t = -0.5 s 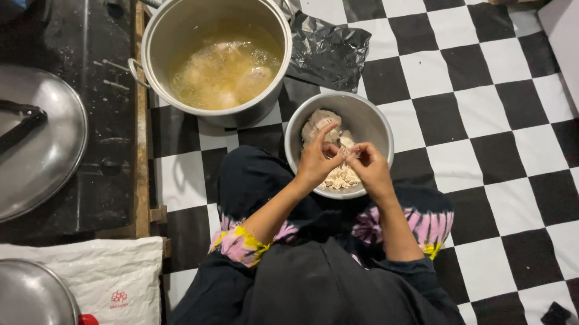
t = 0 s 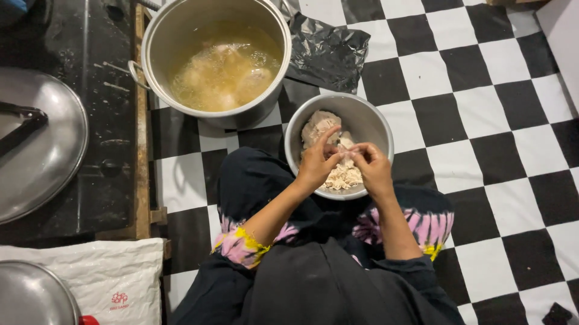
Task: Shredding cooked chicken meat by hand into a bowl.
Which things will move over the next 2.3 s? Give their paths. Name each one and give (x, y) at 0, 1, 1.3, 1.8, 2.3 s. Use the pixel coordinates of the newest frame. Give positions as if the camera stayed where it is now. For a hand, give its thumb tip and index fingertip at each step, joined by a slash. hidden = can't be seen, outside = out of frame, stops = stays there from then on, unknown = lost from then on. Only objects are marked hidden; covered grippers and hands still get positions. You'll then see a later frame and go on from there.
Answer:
right hand: (352, 156)/(352, 150) (347, 161)/(350, 153) (359, 158)/(355, 148) (364, 157)/(358, 152) (357, 157)/(357, 149)

